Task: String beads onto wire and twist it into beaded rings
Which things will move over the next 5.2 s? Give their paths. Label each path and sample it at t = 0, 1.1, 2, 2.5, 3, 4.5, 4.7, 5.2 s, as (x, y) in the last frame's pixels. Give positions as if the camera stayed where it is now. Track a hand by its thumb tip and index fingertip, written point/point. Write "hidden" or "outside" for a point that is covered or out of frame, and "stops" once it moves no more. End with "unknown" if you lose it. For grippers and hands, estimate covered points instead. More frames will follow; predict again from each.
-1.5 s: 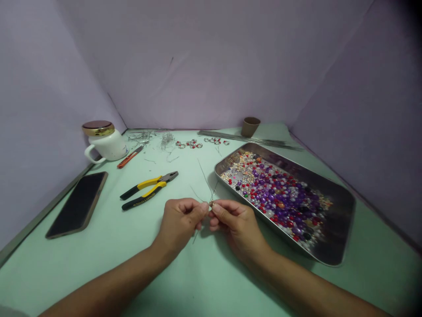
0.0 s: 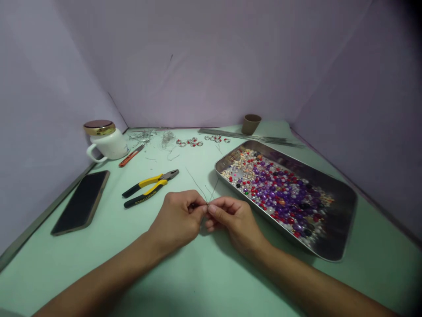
thin wire with beaded ring: (208, 204) (212, 210) (209, 207) (209, 210) (208, 210) (210, 204) (209, 207) (202, 228)
left hand: (204, 209)/(207, 214) (206, 208)/(209, 201) (194, 207)/(202, 210) (201, 210)/(207, 211) (199, 208)/(218, 214) (195, 198)/(195, 205) (197, 196)/(195, 202) (203, 211)/(198, 220)
right hand: (207, 207)/(208, 209) (206, 220)/(205, 232) (209, 208)/(209, 213) (211, 212)/(208, 212) (208, 211)/(209, 216) (212, 203)/(210, 206) (211, 208)/(209, 213) (202, 232)/(205, 241)

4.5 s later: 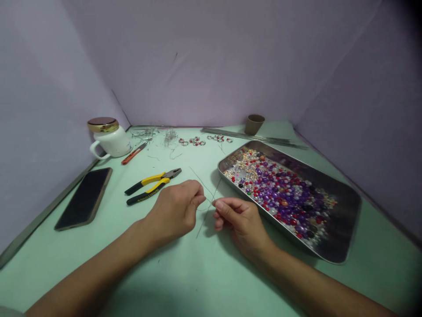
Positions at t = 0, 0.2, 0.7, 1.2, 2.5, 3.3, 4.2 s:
thin wire with beaded ring: (213, 203) (212, 207) (205, 227) (210, 203) (210, 206) (216, 201) (207, 213)
left hand: (198, 197)/(198, 204) (200, 195)/(198, 202) (206, 211)/(201, 219) (200, 196)/(206, 196) (206, 205)/(208, 211) (214, 200)/(211, 210) (202, 198)/(209, 185)
right hand: (215, 203)/(213, 206) (214, 207)/(212, 212) (206, 231)/(208, 240) (210, 204)/(209, 207) (211, 206)/(208, 208) (217, 201)/(215, 203) (208, 213)/(209, 221)

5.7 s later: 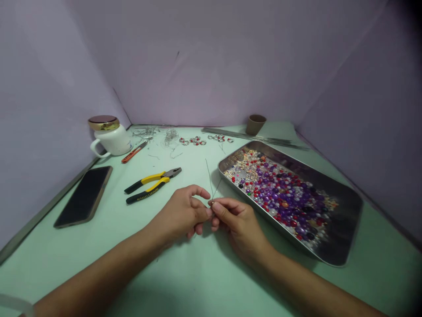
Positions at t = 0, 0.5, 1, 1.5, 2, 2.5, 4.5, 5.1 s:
thin wire with beaded ring: (211, 203) (209, 208) (209, 208) (207, 198) (208, 208) (212, 220) (209, 162) (211, 169)
left hand: (215, 211)/(211, 200) (198, 222)/(210, 206) (207, 206)/(203, 213) (204, 190)/(202, 199) (208, 204)/(206, 212) (210, 210)/(208, 221) (205, 155)/(201, 161) (208, 161)/(203, 166)
right hand: (212, 205)/(209, 205) (209, 209)/(206, 213) (206, 213)/(204, 215) (215, 203)/(208, 199) (208, 209)/(208, 209) (213, 209)/(216, 219) unknown

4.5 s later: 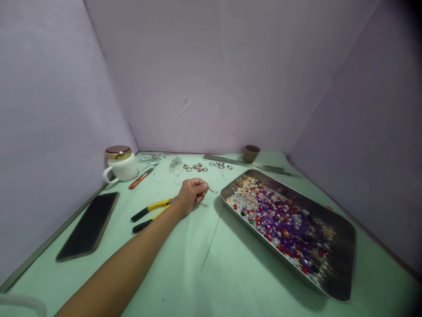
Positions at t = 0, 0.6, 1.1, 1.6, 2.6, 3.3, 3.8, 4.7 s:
thin wire with beaded ring: (214, 191) (215, 197) (214, 194) (212, 196) (211, 217) (206, 225) hidden hidden
left hand: (210, 185)/(206, 189) (212, 190)/(208, 194) (211, 187)/(206, 191) (210, 189)/(205, 193) (185, 202)/(187, 205) (205, 194)/(203, 201) (236, 203)/(238, 208) (239, 200)/(241, 201)

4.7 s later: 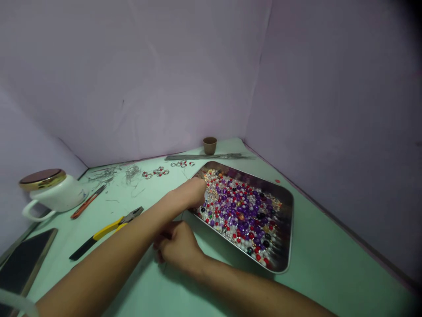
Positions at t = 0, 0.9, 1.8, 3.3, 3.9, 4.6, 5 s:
few small gold beads: hidden hidden (182, 166) (133, 206) stops
left hand: (197, 199)/(200, 199) (195, 196)/(198, 201) (182, 169)/(182, 171) (133, 207)/(133, 211) (134, 209)/(135, 210) (132, 210)/(132, 212) (131, 209)/(132, 212)
right hand: (154, 242)/(149, 243) (156, 239)/(152, 250) (155, 233)/(153, 241) (150, 239)/(157, 245) stops

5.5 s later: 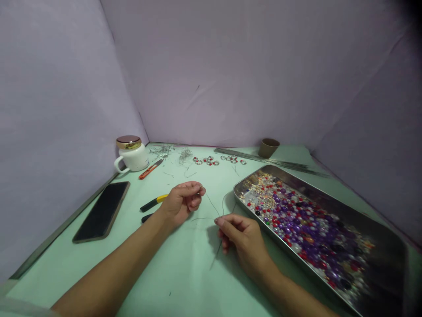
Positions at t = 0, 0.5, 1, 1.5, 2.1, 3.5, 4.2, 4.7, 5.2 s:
thin wire with beaded ring: (218, 217) (223, 215) (224, 214) (225, 213) (218, 224) (217, 231) stops
few small gold beads: (201, 187) hidden hidden hidden (195, 192) (188, 200) stops
left hand: (201, 188)/(200, 191) (218, 210)/(215, 211) (219, 212)/(220, 214) (210, 200)/(213, 200) (190, 176)/(202, 176) (190, 179)/(205, 175) (191, 179)/(207, 177) (191, 179)/(206, 177) (192, 180)/(209, 181)
right hand: (216, 219)/(216, 228) (230, 216)/(223, 218) (232, 210)/(226, 210) (228, 210)/(225, 213) (216, 224)/(219, 234) (216, 233)/(221, 244) stops

